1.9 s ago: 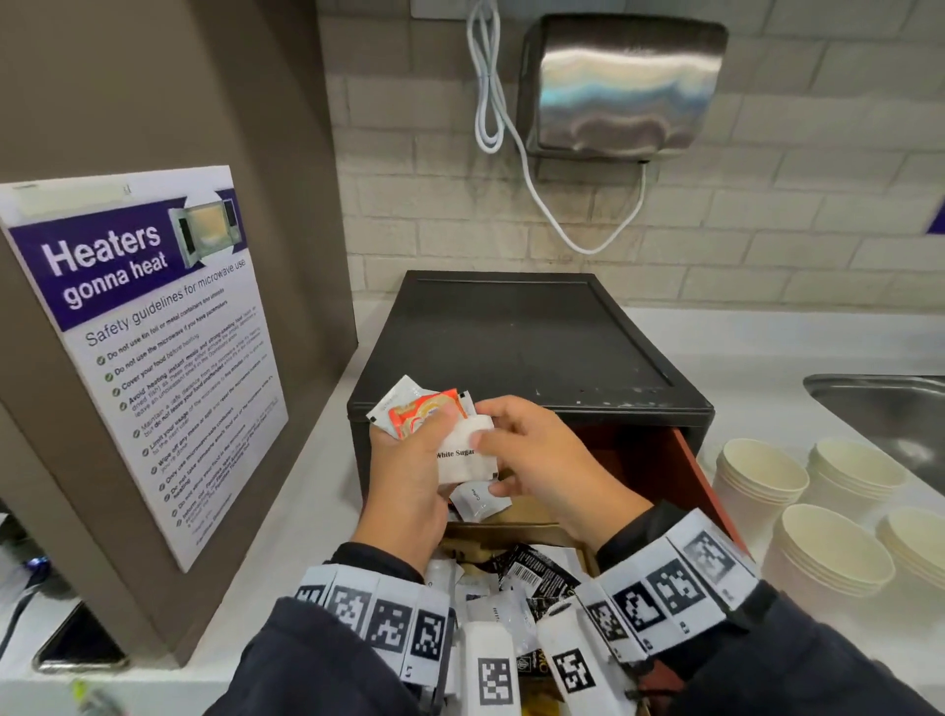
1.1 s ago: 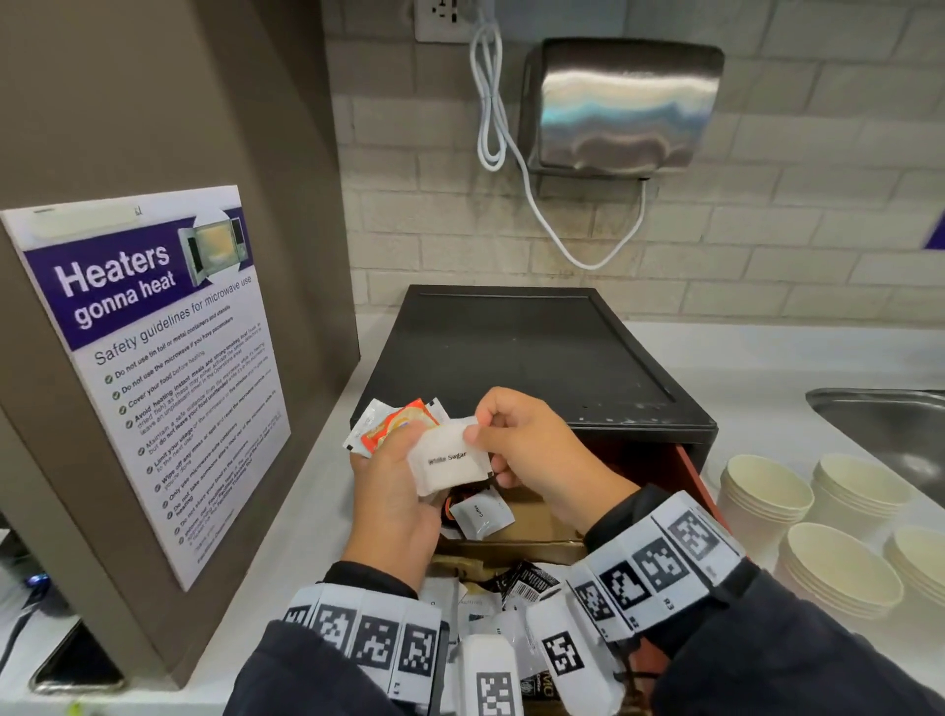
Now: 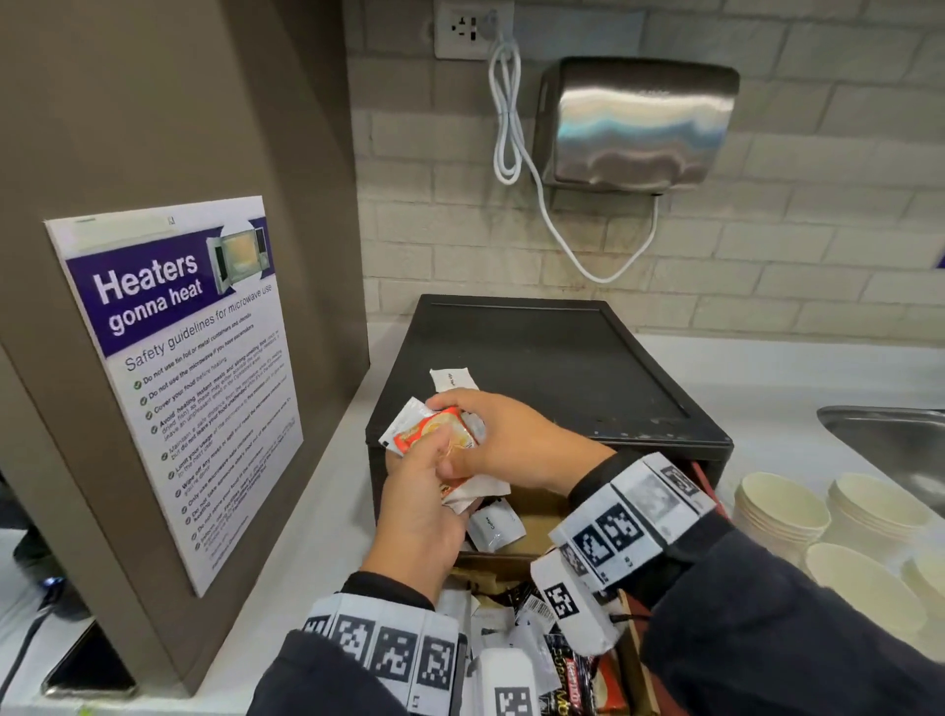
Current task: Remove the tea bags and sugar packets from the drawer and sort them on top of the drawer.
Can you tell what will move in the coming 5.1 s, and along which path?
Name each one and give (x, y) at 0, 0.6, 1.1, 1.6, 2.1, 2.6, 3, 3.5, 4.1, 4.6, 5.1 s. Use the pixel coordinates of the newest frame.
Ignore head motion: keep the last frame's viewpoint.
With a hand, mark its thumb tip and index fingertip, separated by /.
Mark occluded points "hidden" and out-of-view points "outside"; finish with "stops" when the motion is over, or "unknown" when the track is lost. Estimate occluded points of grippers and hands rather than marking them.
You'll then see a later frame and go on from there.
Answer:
orange creamer packet: (436, 433) (546, 368) (642, 393) stops
white sugar packet: (480, 487) (487, 457) (480, 441) (491, 364) (472, 393) stops
bunch of white packets: (409, 425) (435, 429) (427, 428) (430, 440) (436, 450) (438, 453) (466, 462) (487, 482) (437, 451) (441, 453) (413, 438)
white cream packet: hidden hidden hidden (440, 413) (494, 398) (542, 412) hidden hidden hidden hidden hidden
white cream packet: hidden hidden hidden hidden hidden (401, 435) (436, 433) (498, 422) hidden hidden hidden
white cream packet: hidden hidden hidden hidden hidden hidden hidden hidden (479, 463) (590, 397) (606, 394)
white cream packet: hidden hidden hidden hidden hidden hidden hidden hidden hidden (473, 470) (494, 430)
left hand: (448, 421)/(443, 406) (480, 448)/(442, 406) (458, 434)/(438, 404) (436, 430)/(405, 409) (447, 437)/(415, 416) (441, 436)/(410, 418) (477, 455)/(457, 420) (497, 476)/(484, 421) (452, 447)/(414, 404) (450, 438)/(413, 416) (444, 444)/(414, 410)
right hand: (434, 464)/(420, 405) (571, 365)/(563, 359) (466, 461)/(475, 435) (497, 359)/(502, 343) (508, 377)/(501, 385) (555, 384)/(549, 399) (474, 411)/(466, 392) (499, 384)/(501, 391) (473, 448)/(470, 426) (590, 391)/(596, 379) (526, 404)/(510, 403)

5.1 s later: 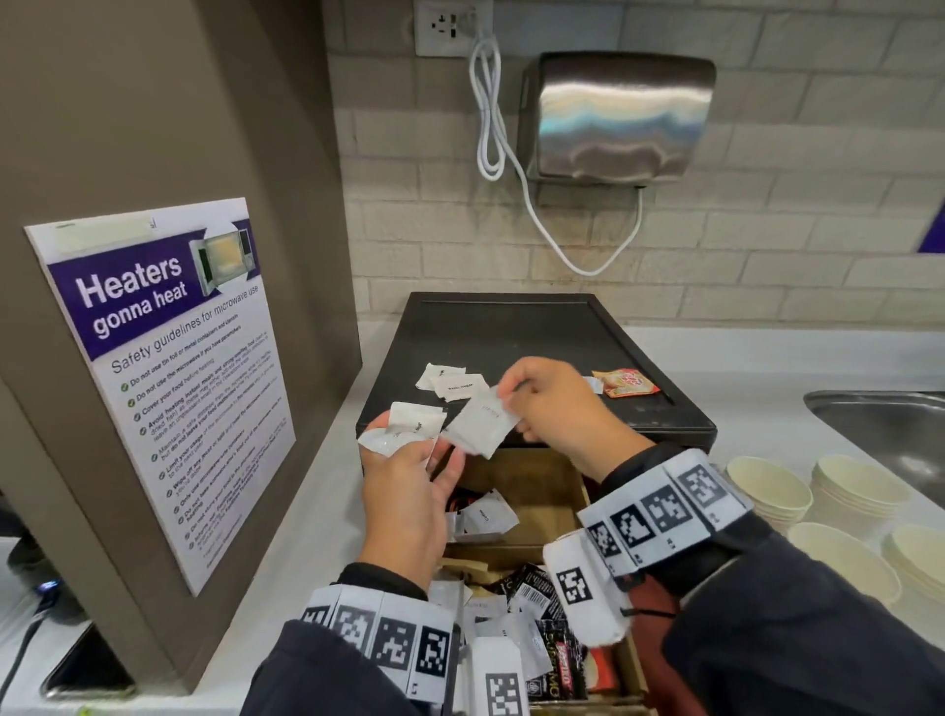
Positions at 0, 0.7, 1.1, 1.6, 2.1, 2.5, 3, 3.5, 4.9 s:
bunch of white packets: (402, 433) (445, 446) hidden hidden hidden hidden hidden hidden hidden
white cream packet: (481, 422) (569, 381) stops
white sugar packet: (418, 419) (477, 403) (459, 374) stops
white cream packet: hidden hidden (439, 450) (494, 429) (543, 379) (505, 476) hidden hidden hidden
bunch of black and white sachets: hidden hidden hidden hidden (533, 620) (533, 620) (547, 647) (534, 648) (545, 487)
left hand: (433, 438)/(402, 405) (455, 430)/(455, 390) (437, 417)/(464, 410) (494, 458)/(495, 447) (481, 466)/(478, 449) (478, 467)/(481, 459) (438, 462)/(427, 441) (462, 466)/(452, 456) (494, 422)/(552, 437)
right hand: (512, 396)/(496, 395) (487, 395)/(486, 400) (463, 387)/(463, 354) (513, 414)/(512, 422) (565, 372)/(560, 371) (556, 428)/(544, 426) (516, 641)/(539, 601) (523, 687)/(504, 584) (527, 487)/(514, 461)

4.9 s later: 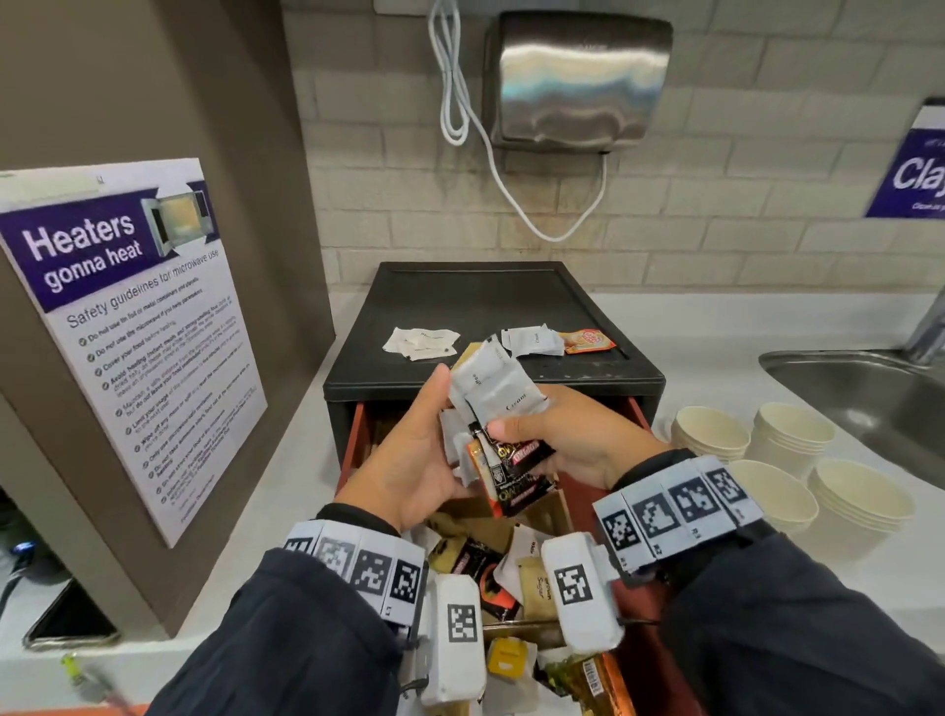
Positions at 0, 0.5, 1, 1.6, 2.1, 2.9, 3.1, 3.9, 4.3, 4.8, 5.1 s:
bunch of black and white sachets: (498, 428) (475, 430) (486, 455) (477, 462) (392, 407) (388, 407) (398, 409) (421, 423) (425, 425) (386, 413) (418, 423)
brown sugar packet: (468, 353) (447, 349) (469, 355) (483, 338) (485, 383) (446, 352) stops
white cream packet: (487, 375) (456, 375) (468, 384) (496, 371) (502, 418) (478, 408) (463, 445) hidden hidden hidden hidden
black and orange coffee sachet: hidden hidden hidden (448, 379) (313, 362) (306, 364) (315, 362) (359, 359) (363, 356) (300, 360) (349, 355)
white cream packet: hidden hidden hidden (464, 414) (345, 385) (342, 384) (350, 384) (389, 383) (393, 381) (336, 380) (381, 379)
left hand: (450, 371)/(507, 385) (496, 410)/(489, 388) (512, 447)/(507, 420) (492, 442)/(495, 419) (381, 381)/(360, 367) (379, 376)/(352, 367) (389, 376)/(363, 367) (423, 393)/(399, 372) (427, 387)/(401, 365) (367, 383)/(337, 367) (414, 385)/(385, 364)
right hand: (485, 433)/(473, 410) (454, 447)/(462, 394) (477, 388)/(475, 349) (515, 343)/(511, 358) (514, 383)/(517, 402) (483, 376)/(488, 373) (484, 418)/(478, 427) (437, 379)/(437, 367) (421, 386)/(406, 349) (417, 359)/(403, 322) (418, 368)/(397, 330)

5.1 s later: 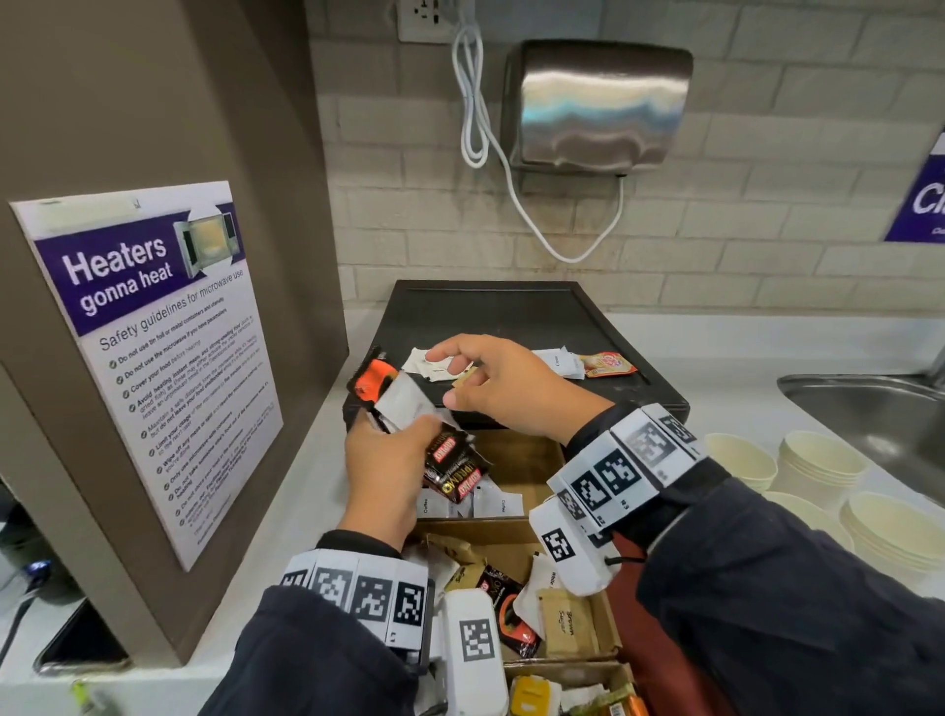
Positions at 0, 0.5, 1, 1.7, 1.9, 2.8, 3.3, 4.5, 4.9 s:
bunch of black and white sachets: (440, 449) (481, 496) (460, 460) (426, 439) (430, 439) (474, 413) (472, 400) (518, 483) (518, 483)
black and orange coffee sachet: (374, 379) (438, 389) (504, 344) (537, 489) stops
white cream packet: (405, 403) (470, 425) (526, 367) (534, 426) (553, 368) stops
bunch of orange and white creamer packets: hidden hidden hidden hidden hidden hidden (424, 428) (441, 414) (459, 425)
left hand: (435, 409)/(406, 387) (495, 459)/(487, 420) (468, 442)/(462, 414) (423, 409)/(389, 398) (424, 410)/(390, 397) (476, 438)/(476, 389) (437, 391)/(460, 380) (444, 408)/(431, 392) (451, 422)/(450, 399)
right hand: (442, 393)/(421, 353) (451, 397)/(457, 401) (531, 342)/(528, 337) (548, 405)/(528, 400) (571, 352)/(560, 353) (508, 381)/(502, 390) (499, 411)/(514, 411) (504, 415)/(498, 426) (514, 388)/(514, 393)

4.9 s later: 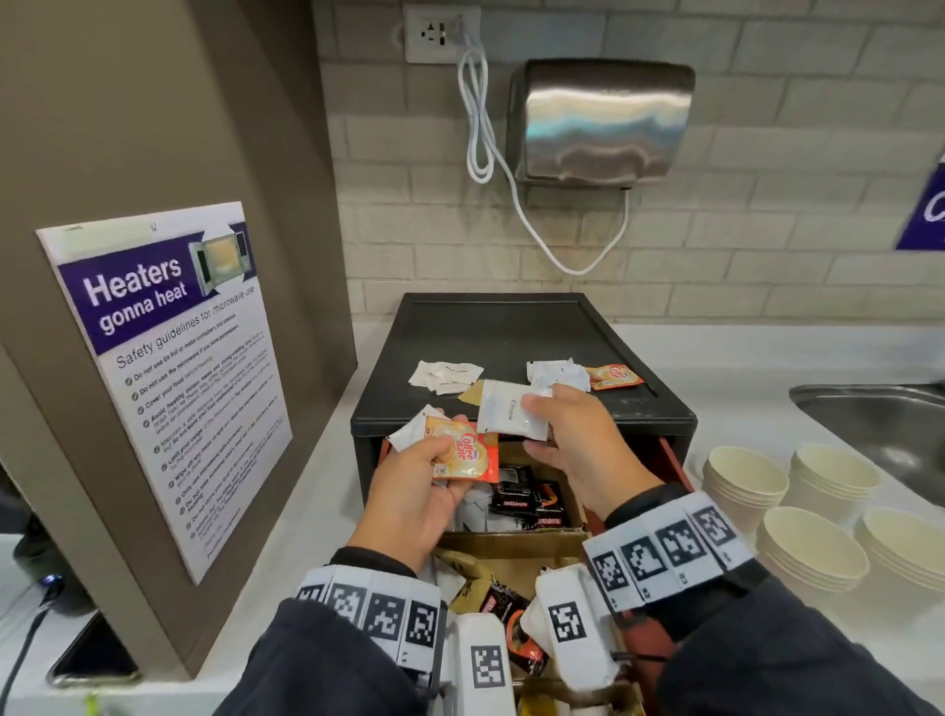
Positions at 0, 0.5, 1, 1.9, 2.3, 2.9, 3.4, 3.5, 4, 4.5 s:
bunch of orange and white creamer packets: (465, 438) (475, 445) (486, 451) (570, 367) (572, 361) (568, 369) (574, 364) (578, 367) (593, 378) (593, 378)
bunch of brown and white packets: hidden hidden hidden (566, 624) (566, 624) (572, 624) (581, 630) (574, 629) (536, 627) (493, 624)
left hand: (457, 435)/(456, 413) (456, 413)/(477, 407) (473, 433)/(479, 402) (473, 436)/(475, 452) (488, 569)/(468, 524) (585, 654)/(546, 572) (564, 664)/(566, 566) (554, 653)/(558, 588) (482, 589)/(473, 544) (486, 656)/(454, 616)
right hand: (520, 402)/(520, 406) (503, 445)/(513, 433) (517, 438)/(505, 432) (589, 365)/(578, 353) (532, 388)/(555, 360) (557, 356)/(584, 330) (562, 364)/(577, 338) (562, 364)/(570, 343) (515, 465)/(504, 469) (501, 617)/(516, 627)

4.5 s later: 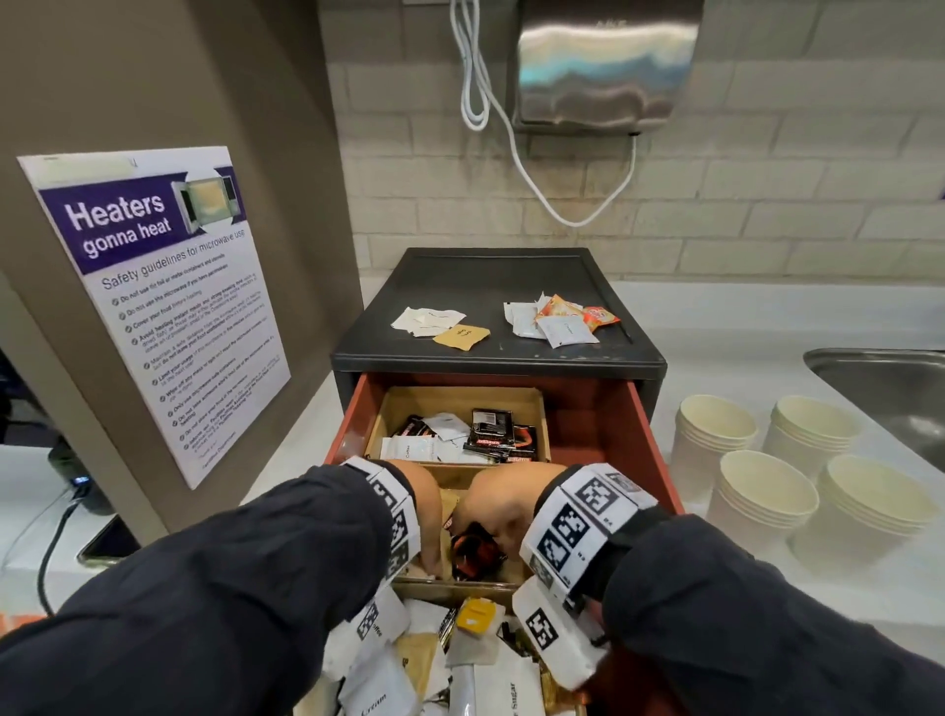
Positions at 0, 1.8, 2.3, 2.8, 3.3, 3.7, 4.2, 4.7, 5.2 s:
bunch of brown and white packets: (447, 539) (461, 471) (504, 417) (507, 413) (515, 404) (522, 398) (524, 399) (538, 386) (547, 387)
tea bag with yellow tag: (472, 641) (472, 641) (472, 641) (472, 641) (474, 649) (477, 616) (453, 649) (433, 421) (421, 412)
left hand: (439, 565)/(419, 534) (461, 401)/(439, 434) (412, 545)/(392, 529) (396, 539)/(388, 517) (467, 595)/(461, 589) (475, 593)/(487, 583) (479, 608)/(480, 602) (430, 413)/(434, 407) (419, 398)/(414, 399)

